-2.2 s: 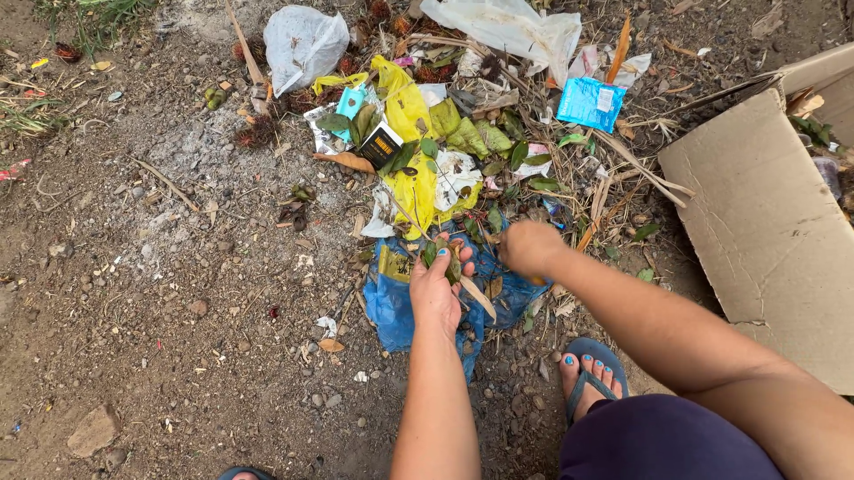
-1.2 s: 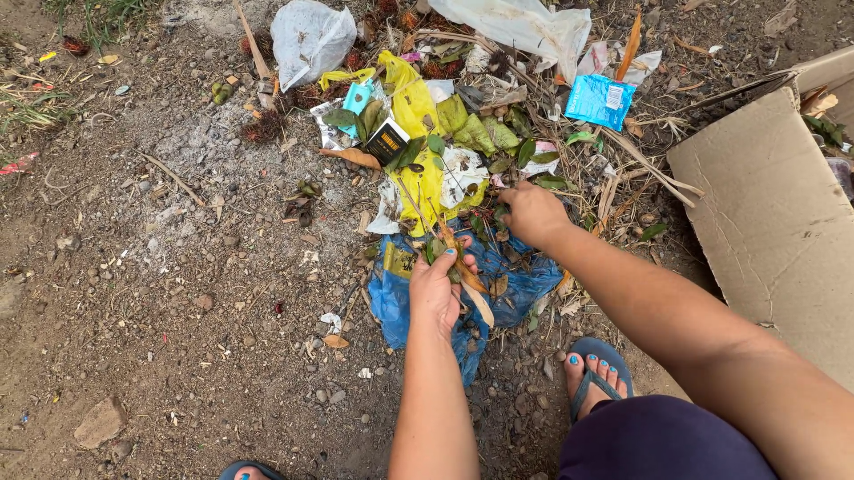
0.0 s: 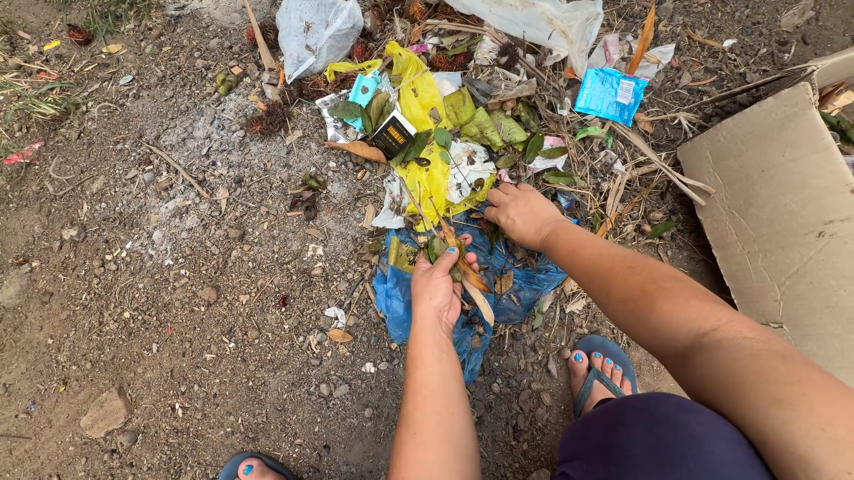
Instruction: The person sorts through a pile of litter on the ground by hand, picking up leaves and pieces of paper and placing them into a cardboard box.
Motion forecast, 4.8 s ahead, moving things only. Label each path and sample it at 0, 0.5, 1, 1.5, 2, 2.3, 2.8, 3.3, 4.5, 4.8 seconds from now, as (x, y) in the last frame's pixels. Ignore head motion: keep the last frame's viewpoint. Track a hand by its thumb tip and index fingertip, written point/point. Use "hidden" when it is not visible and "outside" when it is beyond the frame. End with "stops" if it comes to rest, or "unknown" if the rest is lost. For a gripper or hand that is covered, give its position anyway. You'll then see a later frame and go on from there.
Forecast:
left hand: (454, 247)/(453, 234) (450, 247)/(445, 231) (452, 231)/(453, 225) (440, 236)/(442, 228) (438, 238)/(438, 230) (441, 237)/(442, 229) (446, 239)/(445, 229) (455, 233)/(456, 225) (447, 240)/(447, 231) (446, 237)/(453, 230)
right hand: (503, 223)/(494, 218) (499, 217)/(502, 204) (465, 262)/(461, 232) (509, 287)/(496, 275) (509, 239)/(509, 235) (513, 239)/(506, 226) (509, 237)/(511, 228) (465, 246)/(472, 237) (496, 243)/(504, 237) (463, 244)/(470, 244)

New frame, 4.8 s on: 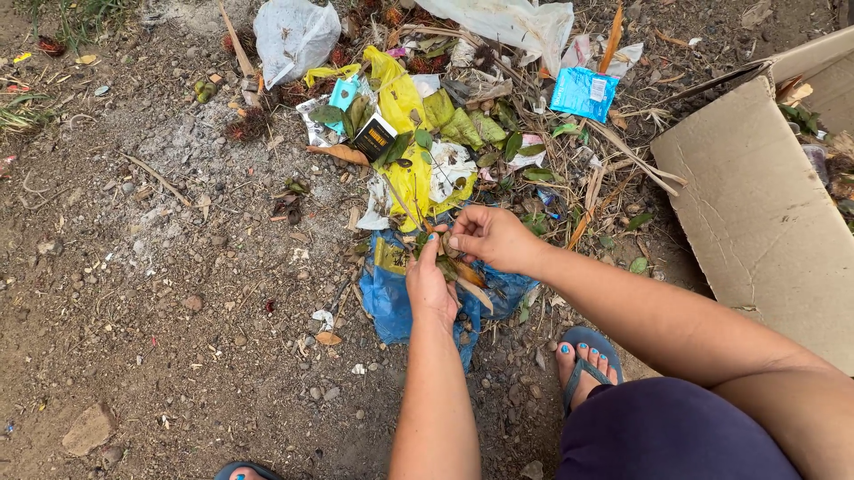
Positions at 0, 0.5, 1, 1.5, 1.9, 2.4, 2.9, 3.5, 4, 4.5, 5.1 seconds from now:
bunch of green and dry leaves: (442, 255) (437, 254) (434, 254) (430, 244) stops
white and pink wrapper with red print: (527, 152) (527, 152) (527, 152) (527, 152) (527, 152) (537, 151) (458, 182) (454, 214) stops
small blue wrapper: (546, 199) (546, 199) (546, 199) (546, 199) (546, 199) (546, 199) hidden hidden (543, 190) (538, 175) (540, 186)
left hand: (433, 235)/(439, 228) (439, 234)/(439, 229) (433, 233)/(431, 228) (450, 235)/(436, 222) (451, 235)/(439, 220) (453, 234)/(441, 219) (447, 231)/(437, 215) (448, 236)/(432, 222) stops
right hand: (450, 241)/(456, 241) (493, 203)/(491, 196) (462, 202)/(450, 175) (477, 249)/(469, 243) (539, 188)/(533, 177) (551, 158)/(551, 142) (495, 184)/(491, 173) (545, 194)/(542, 195) (547, 203)/(555, 194) (541, 182)/(541, 177) (547, 193)/(544, 179)

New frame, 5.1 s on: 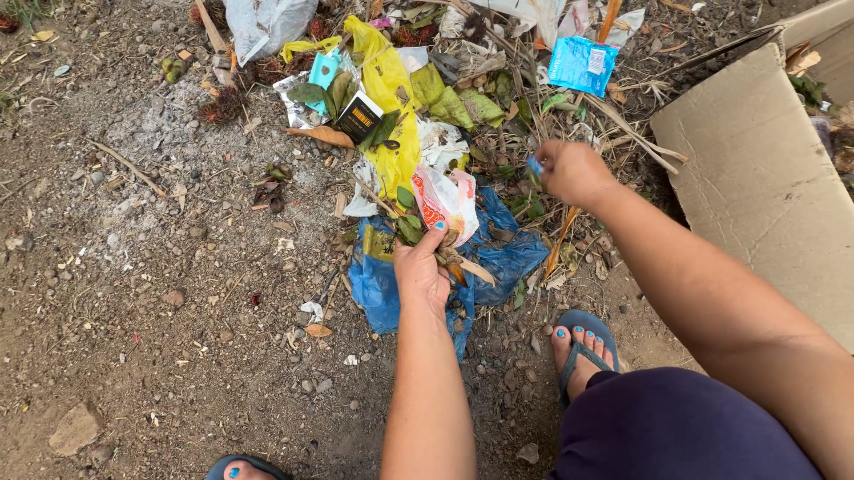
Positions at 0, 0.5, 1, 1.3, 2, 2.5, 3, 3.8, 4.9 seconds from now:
bunch of green and dry leaves: (419, 229) (424, 224) (435, 223) (433, 224) (433, 226) (419, 235) (410, 237) stops
white and pink wrapper with red print: (446, 201) (453, 201) (466, 206) (461, 202) (444, 199) (443, 226) (434, 226) (428, 221) (421, 221)
small blue wrapper: (534, 165) (533, 194) (531, 197) (507, 160) (456, 209) (439, 225) (429, 227) (424, 225) hidden
left hand: (442, 224)/(423, 206) (449, 223)/(429, 204) (461, 227)/(444, 208) (459, 225)/(442, 206) (460, 223)/(445, 206) (441, 233)/(425, 217) (431, 233)/(417, 219) (425, 228)/(413, 214) (432, 227)/(422, 214)
right hand: (540, 173)/(538, 158) (540, 211)/(541, 190) (533, 209)/(535, 195) (500, 183)/(504, 174) (463, 224)/(453, 206) (469, 193)/(459, 187) (453, 178)/(450, 162) (500, 237)/(491, 230) (446, 229)/(436, 215)

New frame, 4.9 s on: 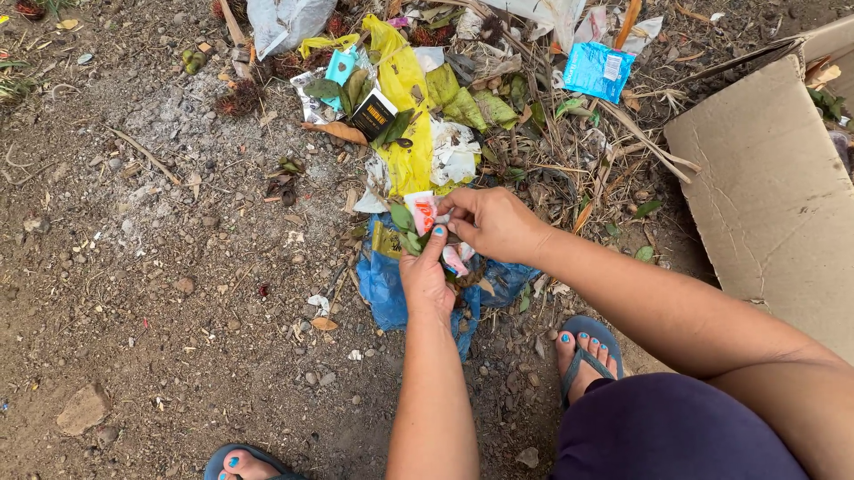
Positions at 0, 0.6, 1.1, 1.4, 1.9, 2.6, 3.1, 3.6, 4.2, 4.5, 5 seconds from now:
bunch of green and dry leaves: (419, 235) (335, 240) (330, 242) (362, 238) (398, 227) (397, 224) (401, 219) (394, 222) (392, 217) (397, 220) (389, 221)
white and pink wrapper with red print: (431, 220) (350, 228) (346, 233) (377, 222) (406, 210) (413, 213) (397, 200) (378, 201) (373, 197) (378, 199) (368, 201)
large yellow-green leaf: (467, 103) (467, 103) (467, 103) (467, 103) (467, 103) (460, 103) (435, 184) (421, 205) (420, 197) (425, 202) (416, 203)
left hand: (443, 227)/(433, 213) (343, 228)/(344, 218) (339, 230)/(342, 220) (380, 227)/(366, 215) (415, 218)/(404, 205) (412, 217)/(404, 206) (407, 214)/(404, 204) (401, 218)/(388, 203) (398, 213)/(388, 199) (401, 216)/(392, 201) (392, 217)/(383, 203)
right hand: (457, 228)/(447, 214) (457, 285)/(443, 275) (441, 264)/(438, 252) (431, 209)/(436, 195) (431, 226)/(434, 222) (468, 153)/(467, 126) (440, 241)/(431, 232) (504, 137)/(494, 127) (497, 225)/(497, 219) (484, 258)/(483, 244) (480, 219)/(461, 191)

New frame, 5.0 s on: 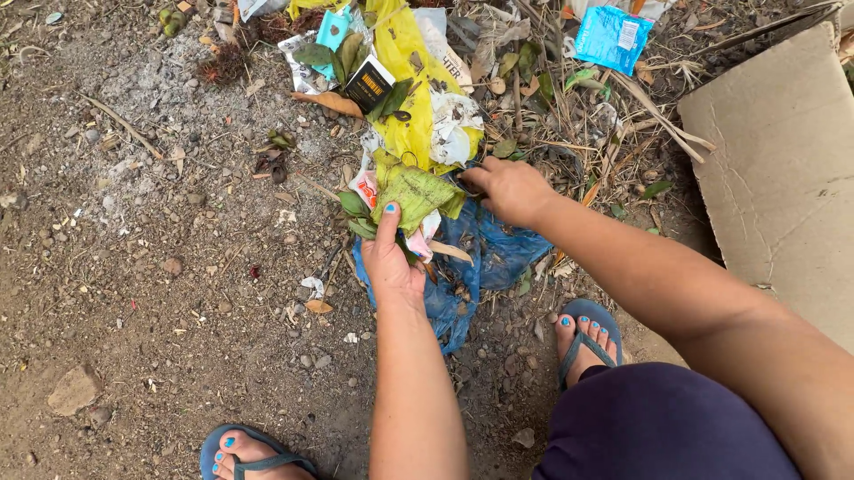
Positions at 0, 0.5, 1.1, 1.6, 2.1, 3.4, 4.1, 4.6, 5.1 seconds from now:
bunch of green and dry leaves: (390, 209) (396, 209) (450, 208) (496, 209) (569, 214) (817, 157) outside outside outside
white and pink wrapper with red print: (367, 188) (373, 189) (445, 185) (494, 186) (559, 191) (822, 123) outside outside outside
small blue wrapper: hidden hidden hidden hidden hidden hidden outside outside (843, 236)
large yellow-green leaf: (418, 191) (425, 192) (475, 201) (528, 173) (607, 185) outside outside outside outside
left hand: (392, 206)/(383, 189) (399, 206)/(389, 190) (459, 203)/(451, 187) (515, 209)/(502, 192) (581, 217)/(568, 196) (829, 166)/(802, 137) outside outside outside
right hand: (485, 206)/(467, 176) (500, 209)/(483, 183) (485, 223)/(487, 194) (545, 250)/(517, 195) (616, 242)/(596, 199) outside outside outside outside

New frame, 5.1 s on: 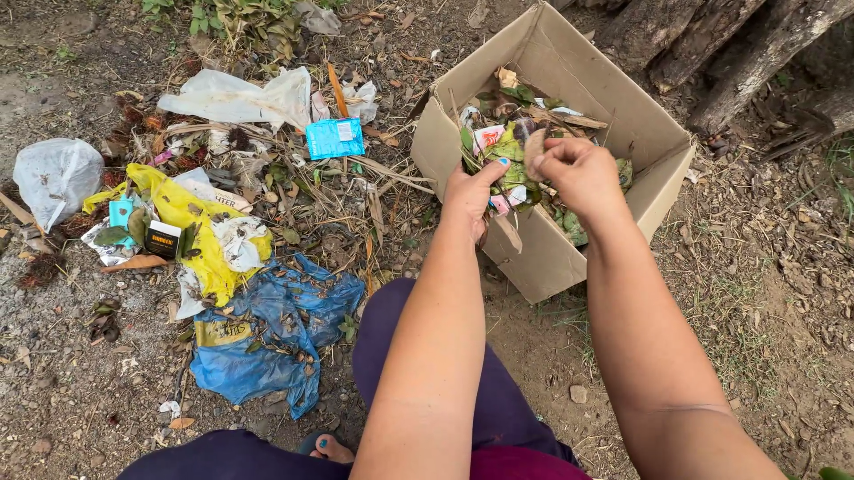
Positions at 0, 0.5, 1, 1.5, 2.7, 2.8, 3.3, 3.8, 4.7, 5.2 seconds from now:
bunch of green and dry leaves: (491, 163) (500, 162) (510, 168) (512, 170) (512, 176) (510, 176) (507, 172) (510, 174) (509, 181) (505, 176)
white and pink wrapper with red print: (490, 139) (503, 142) (510, 145) (510, 147) (514, 151) (512, 152) (512, 150) (524, 172) (529, 182) (525, 174)
small blue wrapper: (492, 204) (501, 202) (508, 201) (506, 204) (505, 207) (504, 207) (508, 199) (516, 200) (523, 191) (512, 205)
large yellow-green leaf: (510, 160) (524, 158) (528, 176) (539, 179) (538, 184) (536, 185) (527, 171) (569, 162) (562, 199) hidden
left hand: (503, 163)/(493, 150) (508, 153)/(503, 146) (515, 160)/(511, 155) (515, 169)/(515, 161) stops
right hand: (540, 163)/(540, 166) (513, 190)/(522, 177) (539, 164)/(539, 166) (582, 148)/(589, 144) (574, 157)/(598, 135) (574, 157)/(601, 127) (545, 185)/(547, 177) (593, 146)/(599, 147) (555, 185)/(561, 164) (522, 197)/(542, 183)

